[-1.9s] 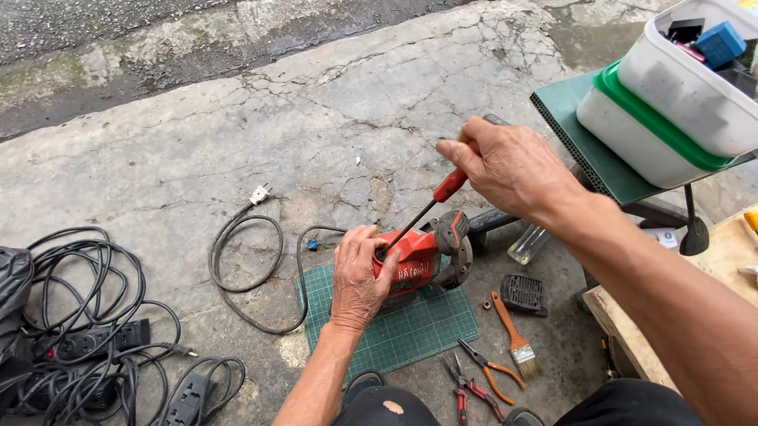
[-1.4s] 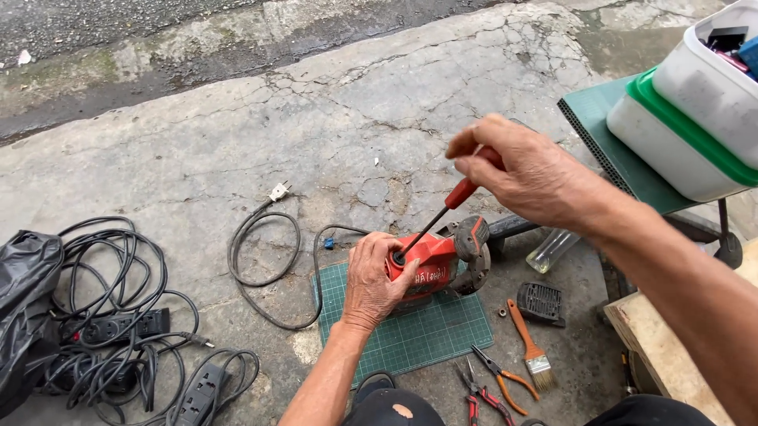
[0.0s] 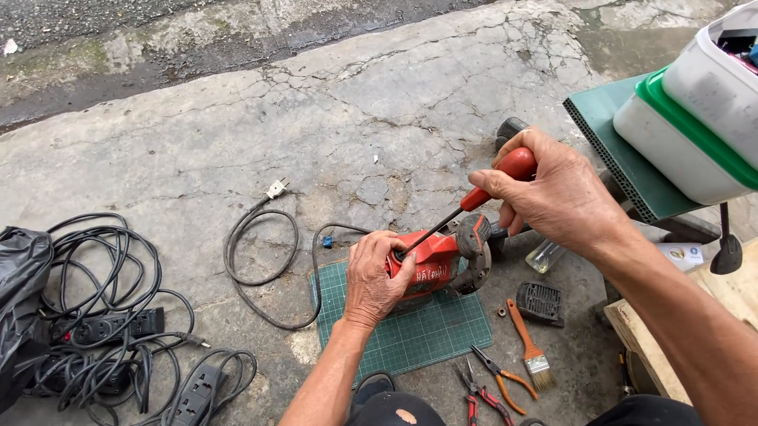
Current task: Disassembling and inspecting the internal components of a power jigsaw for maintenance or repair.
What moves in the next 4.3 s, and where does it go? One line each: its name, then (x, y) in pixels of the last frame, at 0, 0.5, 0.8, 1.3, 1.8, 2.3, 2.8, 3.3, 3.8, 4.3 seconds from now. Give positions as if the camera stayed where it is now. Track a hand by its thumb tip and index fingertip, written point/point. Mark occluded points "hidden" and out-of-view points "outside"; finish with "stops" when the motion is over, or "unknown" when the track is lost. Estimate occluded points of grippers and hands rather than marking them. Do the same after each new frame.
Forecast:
red-handled screwdriver: (476, 199) (476, 196) (484, 196) (525, 352) (506, 334) stops
right hand: (479, 181)/(497, 179) (491, 178)/(485, 165) (497, 171)/(495, 175) (554, 339)/(545, 337) (454, 251)/(465, 211) stops

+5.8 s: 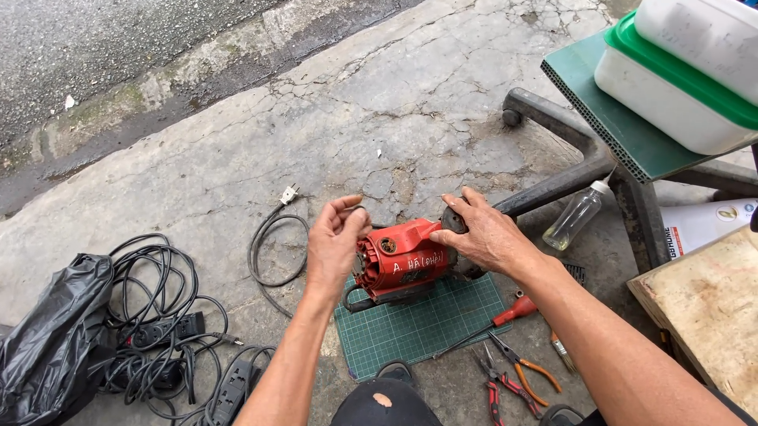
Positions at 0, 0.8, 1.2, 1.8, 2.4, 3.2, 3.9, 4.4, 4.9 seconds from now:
red power tool (router) with cord: (412, 254) (415, 257) (414, 257) (414, 257) (414, 259) (406, 269) (409, 263) (411, 264) (417, 259)
carbon brush with spring: (387, 246) (387, 246) (387, 246) (387, 246) (387, 246) (389, 256) (395, 239) (417, 243) (437, 240)
left hand: (364, 215)/(362, 204) (392, 250)/(391, 245) (386, 239)/(386, 241) (389, 252)/(388, 249) (398, 259)/(374, 231) (400, 284)/(373, 241) stops
right hand: (434, 236)/(445, 199) (433, 238)/(444, 199) (434, 238)/(444, 199) (434, 239)/(443, 200) (434, 243)/(445, 203) (397, 264)/(399, 262) (413, 237)/(413, 239) (439, 241)/(431, 241) (456, 249)/(444, 242)

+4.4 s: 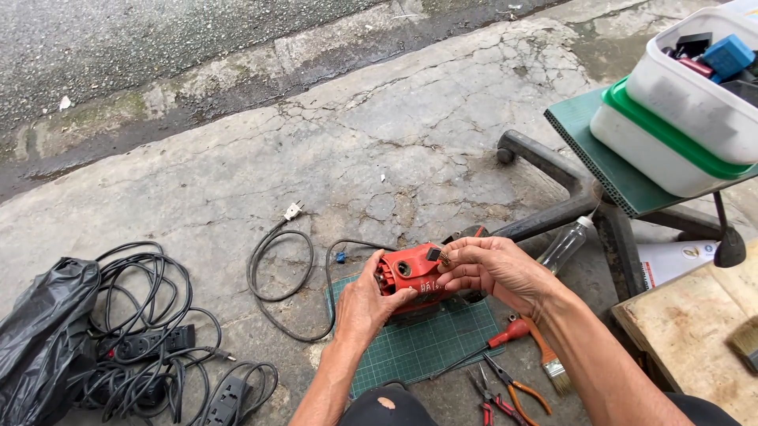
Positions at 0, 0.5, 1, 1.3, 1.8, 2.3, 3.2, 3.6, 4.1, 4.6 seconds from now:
carbon brush with spring: (436, 256) (458, 252) (466, 262) (461, 262) (449, 270) (447, 273) (453, 271) (454, 269) (458, 268) (656, 270)
right hand: (453, 255)/(444, 256) (471, 263)/(459, 256) (478, 272)/(460, 265) (480, 267)/(467, 256) (472, 273)/(463, 262) (469, 276)/(460, 265) (476, 272)/(467, 261) (478, 271)/(468, 260) (483, 268)/(473, 260) (695, 282)/(684, 269)

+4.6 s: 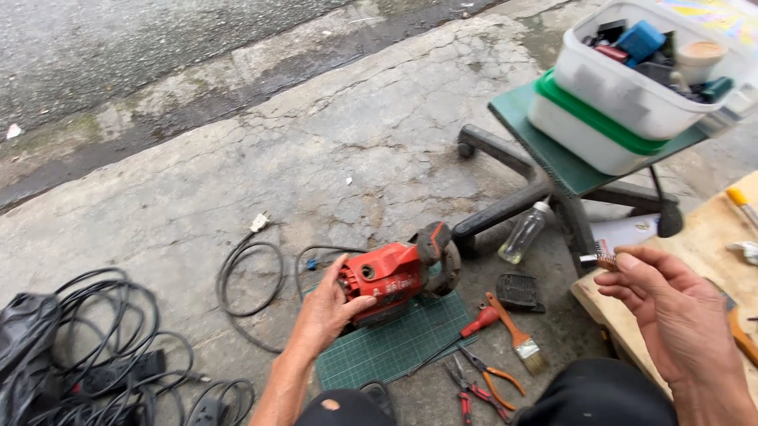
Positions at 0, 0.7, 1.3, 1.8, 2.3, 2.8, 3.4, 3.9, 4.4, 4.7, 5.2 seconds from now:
red power tool (router) with cord: (388, 276) (391, 277) (396, 270) (394, 271) (395, 269) (397, 276) (389, 287) (393, 311) (395, 321) (393, 322) (387, 325)
carbon brush with spring: (597, 257) (653, 293) stops
round black brush cap: hidden hidden hidden hidden (407, 304) (537, 316) (660, 328) stops
left hand: (370, 303)/(344, 259) (375, 296)/(340, 257) (369, 292)/(341, 259) (370, 290)/(349, 262) (370, 277)/(347, 260) (377, 273)/(338, 267) (369, 295)/(331, 284) (315, 363)/(325, 370) (349, 313)/(385, 321) (352, 316)/(385, 321) (349, 322)/(346, 305)
right hand: (630, 266)/(621, 255) (663, 271)/(668, 268) (368, 318)/(365, 284) (366, 314)/(370, 283) (411, 320)/(410, 293) (665, 312)/(670, 311) (454, 240)/(456, 256) (436, 285)/(443, 298) (444, 295)/(443, 313) (438, 304)/(443, 316) (461, 322)/(450, 326)

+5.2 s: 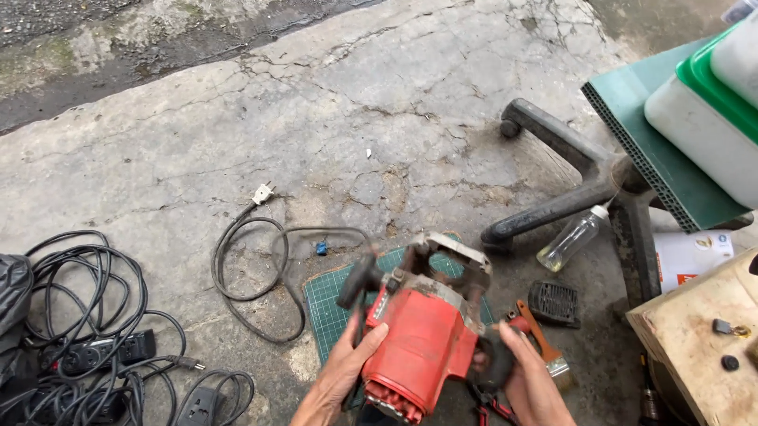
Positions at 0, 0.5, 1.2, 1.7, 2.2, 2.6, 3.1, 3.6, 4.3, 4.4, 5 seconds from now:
red power tool (router) with cord: (420, 331) (404, 307) (439, 324) (462, 299) (449, 278) (447, 280) (441, 273) (438, 272) (445, 278) stops
red-handled screwdriver: (518, 325) (518, 325) (518, 325) (518, 325) (518, 325) (518, 325) (518, 325) (513, 350) (642, 322) (607, 309) (572, 306)
left hand: (384, 334)/(372, 303) (398, 333)/(361, 254) (437, 360)/(411, 268) (437, 280)/(439, 279) (420, 266)/(417, 268) (409, 262)/(404, 278) (401, 255)/(395, 266) (404, 261)/(396, 257) (426, 304)/(405, 255) stops
right hand: (507, 334)/(489, 333) (455, 301)/(429, 303) (436, 287)/(455, 240) (472, 244)/(487, 216) (516, 292)/(516, 291) (485, 425)/(497, 425) (515, 348)/(513, 361) (523, 335)/(520, 335) (607, 247)/(606, 233) (576, 239)/(581, 218) (533, 241)/(574, 210)

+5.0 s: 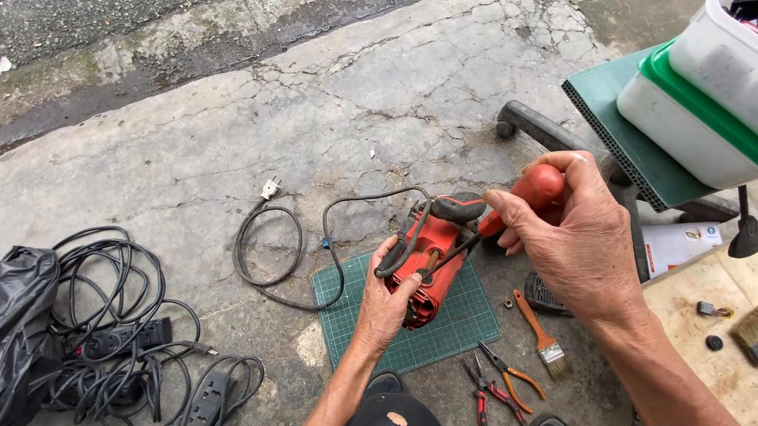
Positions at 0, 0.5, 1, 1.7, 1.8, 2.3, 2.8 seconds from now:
red power tool (router) with cord: (434, 258) (434, 259) (429, 258) (397, 254) (388, 253) (367, 262) (374, 300)
red-handled screwdriver: (494, 221) (450, 233) (490, 243) (495, 342) (479, 343) stops
left hand: (417, 279)/(398, 239) (416, 279)/(398, 238) (409, 276)/(394, 239) (360, 249)/(359, 244) (348, 243)/(350, 257) (314, 261)/(324, 264) (333, 341)/(352, 335)
right hand: (495, 205)/(528, 178) (466, 227)/(498, 187) (530, 230)/(563, 204) (486, 357)/(492, 336) (466, 346)/(473, 324) (384, 291)/(410, 272) (428, 325)/(432, 311)

